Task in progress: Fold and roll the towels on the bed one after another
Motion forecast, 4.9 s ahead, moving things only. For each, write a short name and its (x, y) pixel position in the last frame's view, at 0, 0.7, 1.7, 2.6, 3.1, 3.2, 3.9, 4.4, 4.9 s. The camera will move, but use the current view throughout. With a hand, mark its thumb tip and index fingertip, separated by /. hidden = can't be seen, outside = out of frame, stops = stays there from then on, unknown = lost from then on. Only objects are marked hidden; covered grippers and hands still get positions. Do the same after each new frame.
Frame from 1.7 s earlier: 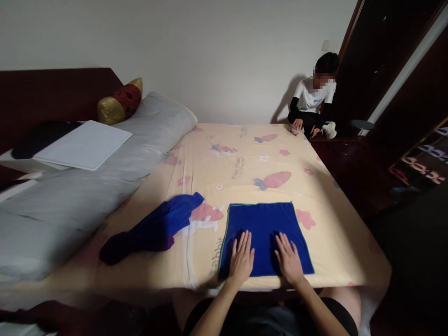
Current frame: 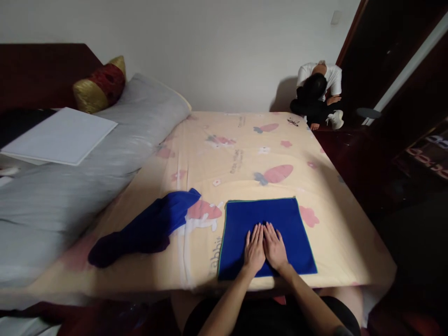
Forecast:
left hand: (262, 240)/(263, 225) (228, 279)/(234, 262) (216, 268)/(219, 266) (228, 266)/(225, 260) (228, 267)/(225, 261) (228, 267)/(225, 262) (262, 292)/(272, 270) (223, 270)/(230, 264) (220, 263)/(222, 262)
right hand: (267, 239)/(264, 226) (306, 277)/(301, 260) (313, 257)/(310, 253) (315, 257)/(313, 255) (249, 297)/(239, 276) (255, 292)/(246, 272) (299, 271)/(292, 259) (312, 258)/(313, 260) (312, 254)/(310, 251)

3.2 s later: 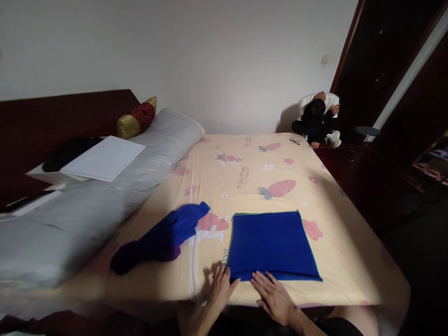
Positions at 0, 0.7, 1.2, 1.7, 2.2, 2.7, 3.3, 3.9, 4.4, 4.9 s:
left hand: (234, 278)/(231, 273) (267, 304)/(276, 280) (229, 280)/(235, 274) (227, 273)/(229, 272) (227, 279)/(235, 273) (239, 275)/(244, 264) (230, 282)/(237, 272) (221, 284)/(229, 282) (237, 279)/(246, 265) (238, 278)/(242, 260)
right hand: (260, 303)/(251, 281) (304, 284)/(297, 272) (317, 271)/(319, 274) (317, 267)/(316, 265) unknown

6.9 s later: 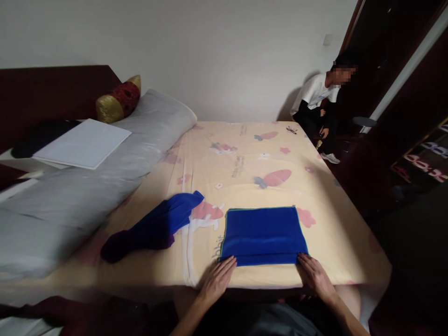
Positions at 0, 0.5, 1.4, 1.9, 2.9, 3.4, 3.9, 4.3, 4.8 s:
left hand: (228, 273)/(240, 263) (218, 267)/(229, 259) (255, 263)/(260, 248) (255, 261)/(260, 246) (227, 259)/(235, 252) (247, 256)/(253, 247) (228, 255)/(229, 240) (256, 254)/(259, 239) (230, 260)/(234, 246)
right hand: (305, 271)/(295, 258) (308, 261)/(301, 254) (276, 260)/(270, 249) (272, 261)/(267, 248) (303, 253)/(297, 248) (287, 254)/(280, 244) (294, 251)/(293, 238) (272, 252)/(269, 239) (304, 258)/(298, 244)

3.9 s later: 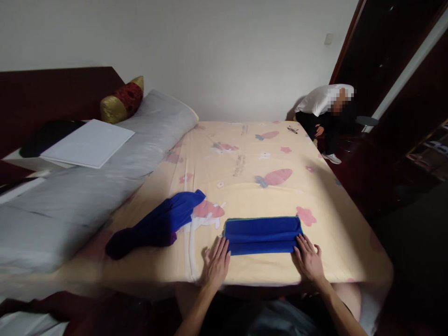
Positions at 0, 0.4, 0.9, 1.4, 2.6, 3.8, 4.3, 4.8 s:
left hand: (229, 253)/(231, 238) (258, 252)/(260, 237) (231, 258)/(235, 244) (229, 251)/(236, 248) (254, 253)/(257, 240) (223, 231)/(225, 233) (223, 227)/(226, 229) (251, 240)/(252, 228)
right hand: (295, 249)/(294, 237) (273, 250)/(270, 237) (305, 256)/(299, 243) (302, 247)/(298, 247) (273, 251)/(270, 240) (301, 227)/(298, 222) (303, 224)/(300, 223) (273, 239)/(271, 228)

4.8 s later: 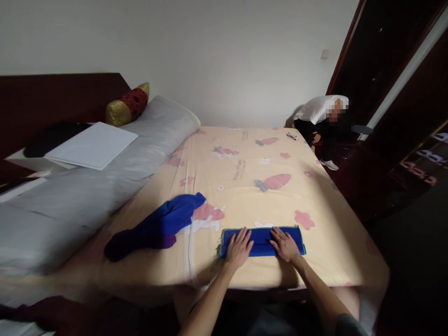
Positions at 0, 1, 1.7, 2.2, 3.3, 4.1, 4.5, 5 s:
left hand: (251, 244)/(252, 232) (234, 250)/(239, 249) (245, 256)/(250, 239) (232, 251)/(239, 242) (239, 246)/(239, 230) (260, 247)/(263, 229) (260, 242)/(260, 227) (250, 238)/(250, 225)
right hand: (273, 243)/(271, 232) (298, 248)/(294, 246) (285, 257)/(279, 241) (297, 249)/(289, 238) (286, 244)/(286, 227) (266, 248)/(261, 232) (268, 242)/(265, 228) (276, 237)/(276, 225)

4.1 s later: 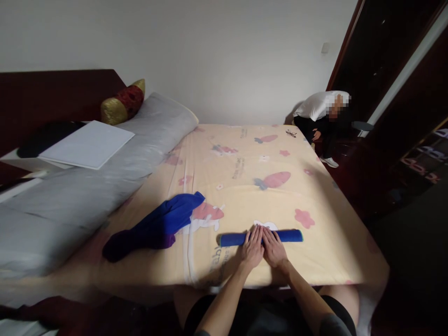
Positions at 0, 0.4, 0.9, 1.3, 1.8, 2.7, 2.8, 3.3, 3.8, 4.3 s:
blue towel with green trim: (262, 237) (262, 237) (262, 237) (262, 237) (261, 237) (277, 237) (283, 240) (294, 249) (373, 236) (365, 179)
left hand: (260, 245)/(263, 228) (260, 241)/(259, 226) (249, 237)/(249, 224) (241, 237)/(241, 224) (230, 246)/(235, 231) (247, 251)/(251, 243) (260, 260)/(262, 251) (272, 274)/(276, 256) (274, 278)/(278, 257) (273, 278)/(278, 257)
right hand: (266, 246)/(260, 230) (268, 240)/(265, 227) (275, 235)/(275, 223) (282, 235)/(281, 222) (289, 240)/(286, 225) (303, 236)/(298, 225) (303, 237)/(299, 228) (307, 247)/(302, 238) (395, 213)/(396, 206) (391, 162)/(400, 156)

